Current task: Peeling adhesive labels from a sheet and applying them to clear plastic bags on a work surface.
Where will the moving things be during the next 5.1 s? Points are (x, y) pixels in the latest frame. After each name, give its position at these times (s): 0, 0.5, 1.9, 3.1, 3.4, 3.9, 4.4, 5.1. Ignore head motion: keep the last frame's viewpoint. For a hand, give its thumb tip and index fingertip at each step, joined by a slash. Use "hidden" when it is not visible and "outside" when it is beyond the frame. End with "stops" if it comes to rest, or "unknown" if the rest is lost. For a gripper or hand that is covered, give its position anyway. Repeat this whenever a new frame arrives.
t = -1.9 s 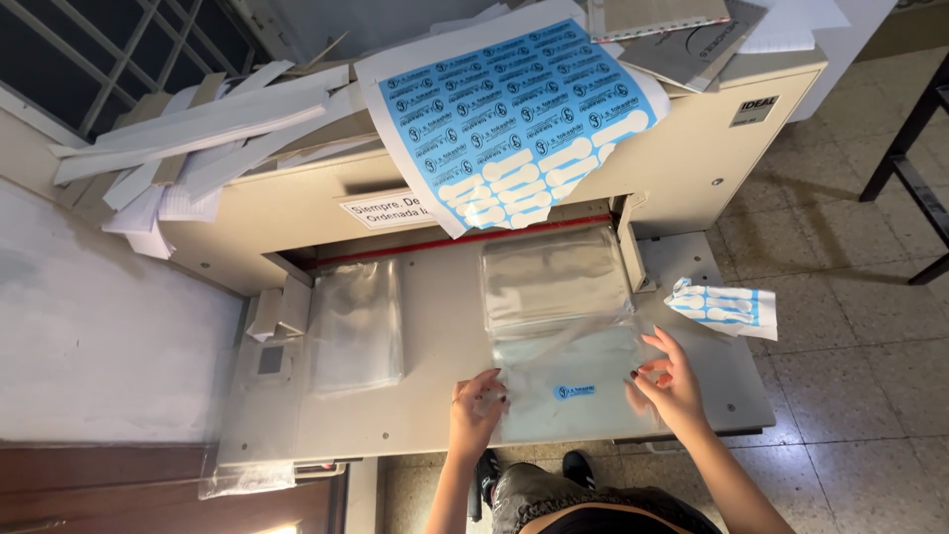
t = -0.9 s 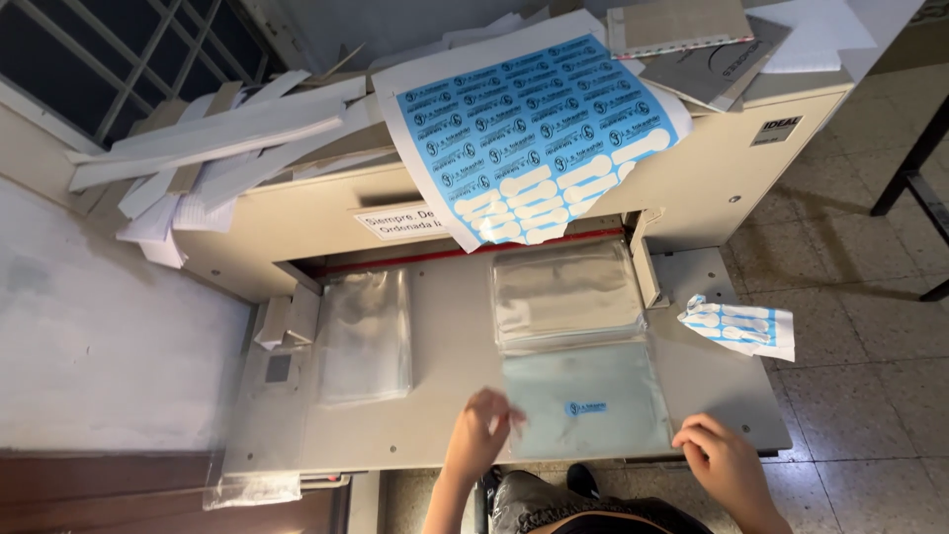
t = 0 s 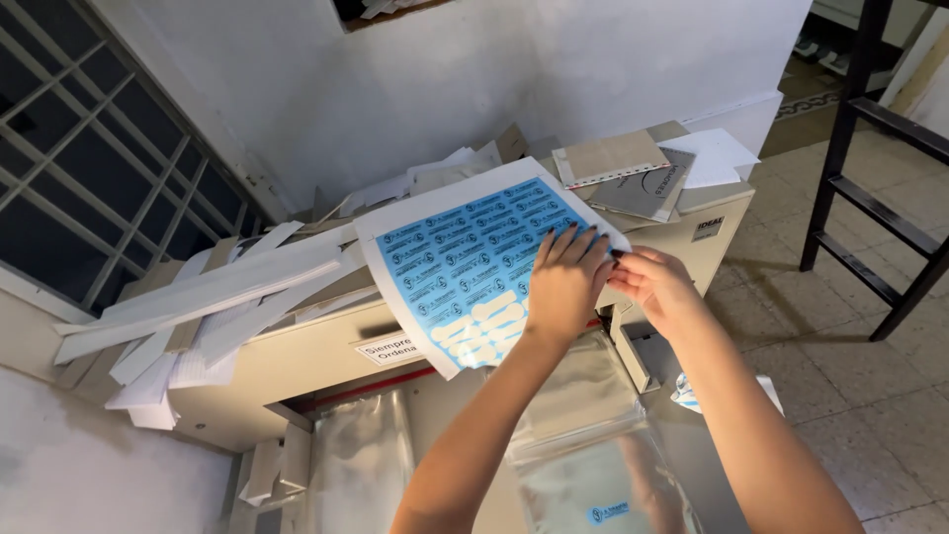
sheet of blue labels: (482, 264) (469, 261) (471, 264) (486, 244) stops
blue adhesive label: hidden hidden (568, 270) (623, 502) (615, 514) stops
left hand: (608, 261)/(606, 238) (582, 270)/(577, 261) (567, 261)/(570, 260) (602, 503)/(602, 511) (597, 519)/(600, 526) stops
right hand: (617, 256)/(615, 251) (589, 265)/(580, 260) (588, 261)/(581, 253) (640, 497)/(632, 494) (629, 510)/(630, 509) (624, 508)/(629, 506) stops

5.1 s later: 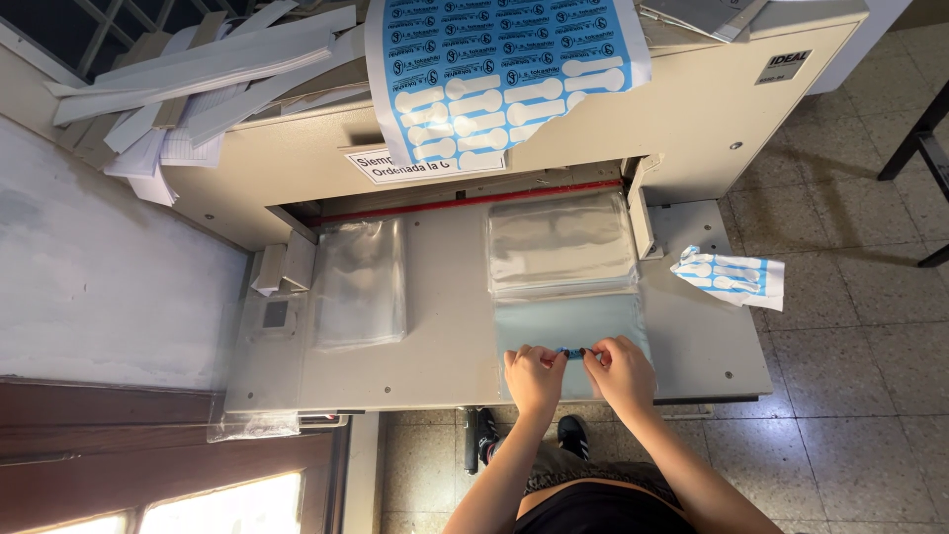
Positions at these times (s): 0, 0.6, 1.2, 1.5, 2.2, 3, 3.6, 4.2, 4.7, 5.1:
blue adhesive label: hidden hidden hidden hidden hidden (545, 66) (560, 222) (571, 336) (593, 321) (601, 336)
left hand: (564, 359)/(556, 364) (566, 357)/(552, 366) (564, 353)/(518, 354) (548, 345)/(510, 357) (541, 94)/(545, 62) (534, 75)/(538, 82) (483, 193)/(482, 180) (556, 331)/(557, 338) (580, 401)/(571, 360) (557, 342)/(544, 316)
right hand: (583, 353)/(593, 357) (586, 353)/(604, 362) (576, 345)/(613, 362) (608, 342)/(620, 365) (560, 92)/(562, 91) (562, 92)/(560, 86) (545, 184)/(519, 212) (586, 344)/(580, 335) (605, 366)/(591, 332) (602, 397)/(592, 370)

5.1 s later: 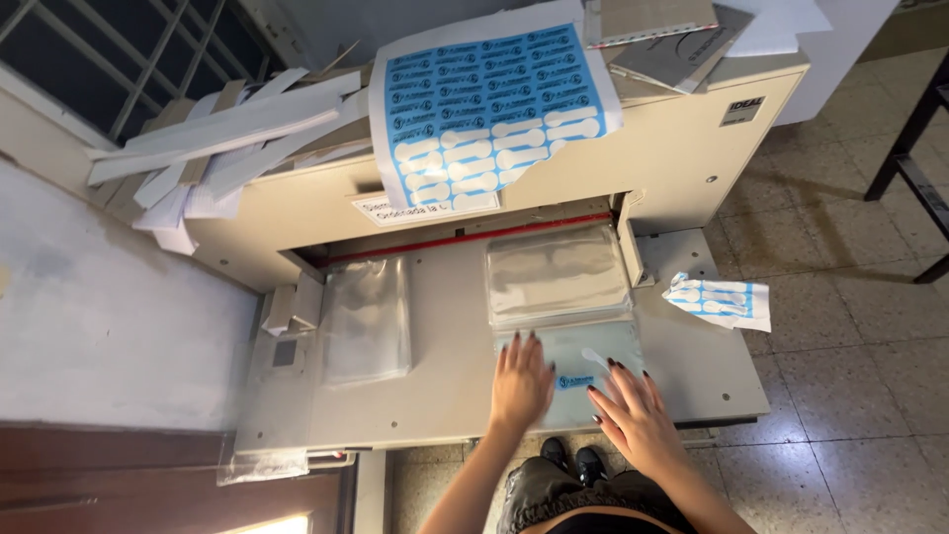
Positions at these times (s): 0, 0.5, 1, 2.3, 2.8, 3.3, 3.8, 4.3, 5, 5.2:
clear plastic bag: (556, 274) (556, 274) (560, 277) (558, 274) (557, 280) (559, 281) (586, 373) (571, 377) stops
blue adhesive label: (596, 359) (624, 376) (618, 377) (616, 377) (622, 376) (644, 372) (700, 346) (650, 356) (576, 384) (573, 383)
left hand: (555, 366)/(541, 342) (558, 320)/(548, 287) (543, 323)/(555, 313) (515, 312)/(521, 295) (529, 330)/(509, 302) (537, 323)/(533, 320) (529, 391)/(532, 391) (507, 415)/(514, 413) (558, 402)/(553, 393) (558, 386)/(555, 399)
right hand: (600, 418)/(589, 392) (618, 430)/(606, 399) (617, 428)/(608, 398) (621, 425)/(606, 397) (624, 428)/(608, 399) (644, 432)/(629, 402) (674, 405)/(676, 374) (655, 405)/(646, 400) (598, 391)/(592, 361) (591, 382)/(582, 360)

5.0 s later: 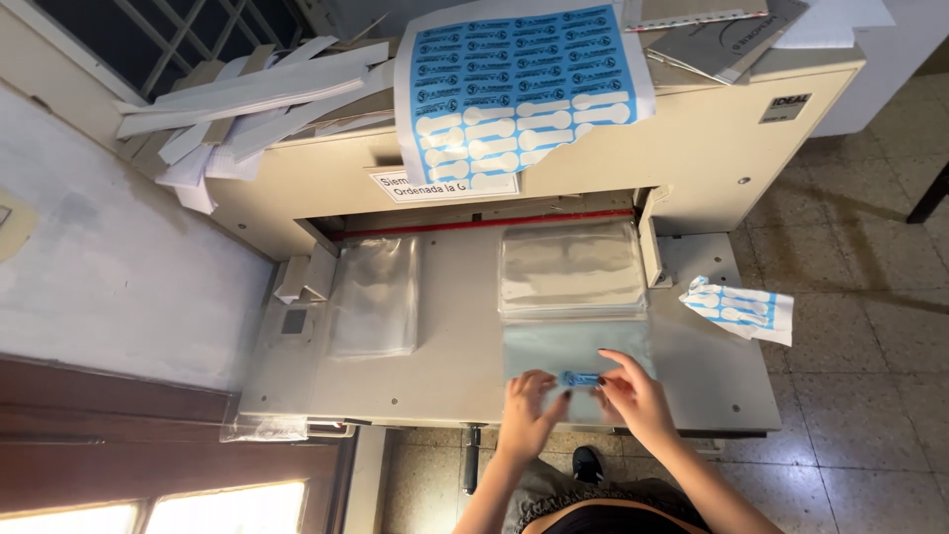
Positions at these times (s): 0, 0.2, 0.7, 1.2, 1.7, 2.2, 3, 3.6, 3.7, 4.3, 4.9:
left hand: (561, 395)/(557, 385) (563, 379)/(559, 392) (566, 383)/(563, 394) (562, 374)/(561, 380) (568, 378)/(561, 384) (570, 376)/(560, 382) (570, 374)/(560, 381) (577, 377)/(548, 390) (568, 373)/(547, 386) (566, 371)/(534, 383) (542, 130)/(552, 117)
right hand: (604, 387)/(601, 357) (597, 378)/(590, 355) (595, 379)/(592, 362) (595, 370)/(592, 364) (597, 376)/(595, 356) (597, 375)/(597, 365) (595, 373)/(600, 369) (599, 370)/(603, 361) (602, 368)/(610, 362) (597, 373)/(614, 377) (646, 116)/(626, 132)

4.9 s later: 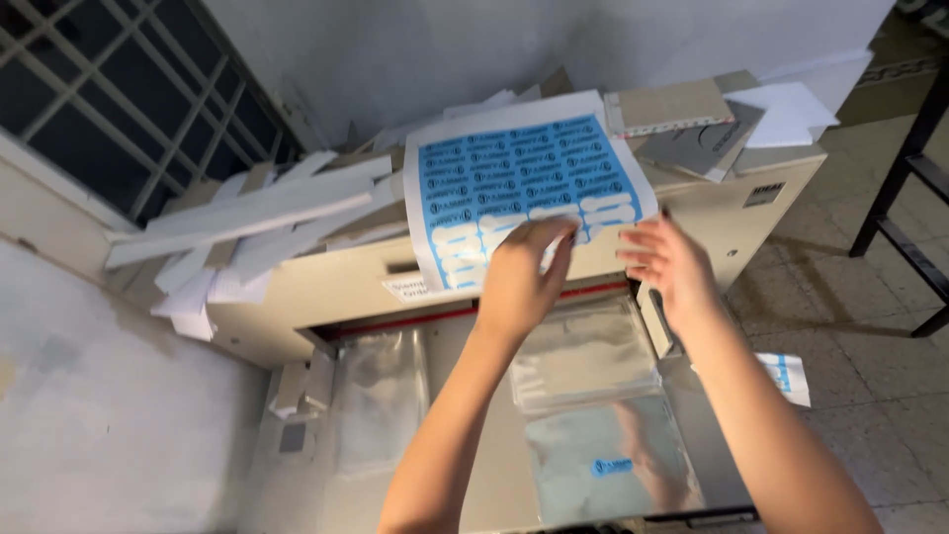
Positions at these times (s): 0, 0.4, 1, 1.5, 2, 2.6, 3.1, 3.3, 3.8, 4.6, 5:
blue and white label waste strip: hidden hidden hidden hidden hidden hidden hidden hidden hidden (557, 229) (499, 267)
left hand: (573, 240)/(580, 227) (618, 196)/(618, 183) (600, 191)/(605, 201) (591, 193)/(597, 215) (585, 195)/(593, 213) (611, 194)/(592, 209) (606, 200)/(605, 196) (607, 199)/(606, 197) (593, 195)/(609, 190) (549, 239)/(555, 236) (502, 272)/(506, 266)
right hand: (658, 214)/(638, 227) (630, 190)/(629, 198) (605, 321)/(602, 318) (576, 381)/(581, 338) (585, 374)/(580, 363) (586, 373)/(580, 360) (608, 303)/(605, 291) (637, 181)/(632, 170) (627, 183)/(631, 183) (628, 191)/(622, 188) (628, 189)/(623, 191)

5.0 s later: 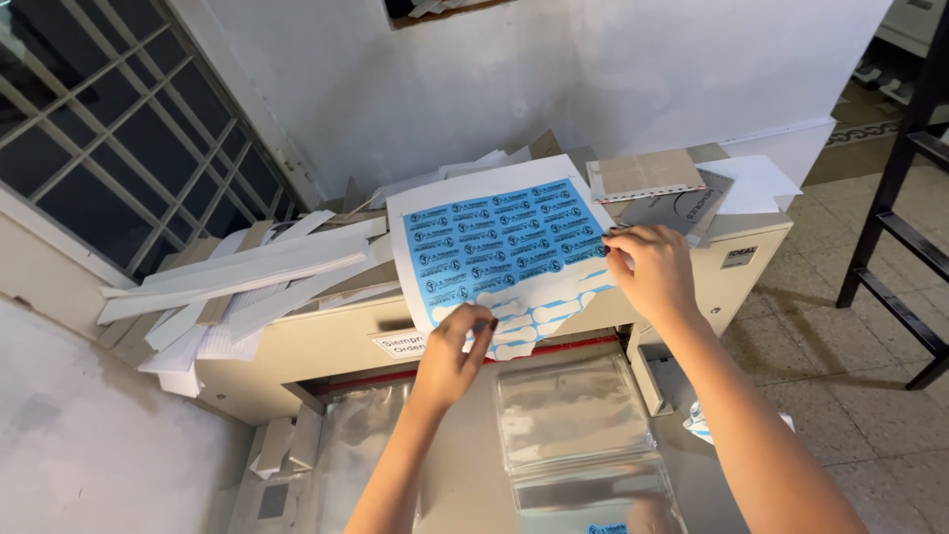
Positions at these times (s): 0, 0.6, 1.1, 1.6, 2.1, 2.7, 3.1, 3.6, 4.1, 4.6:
blue and white label waste strip: (489, 323) (458, 341) (415, 353) (467, 319) (446, 329) (388, 355) (349, 375) (541, 431) (651, 452) (704, 326)
left hand: (492, 328)/(496, 322) (456, 360)/(455, 352) (380, 372)/(370, 388) (484, 344)/(476, 317) (454, 332)/(437, 339) (383, 356)/(367, 375) (368, 378)/(344, 362) (549, 429)/(557, 440) (600, 419)/(610, 406) (578, 290)/(589, 277)
right hand: (611, 249)/(607, 250) (600, 252)/(608, 247) (584, 255)/(604, 244) (582, 254)/(604, 245) (584, 251)/(604, 243) (589, 250)/(602, 241) (589, 251)/(603, 241) (630, 314)/(624, 287) (649, 446)/(639, 422) (679, 305)/(684, 304)

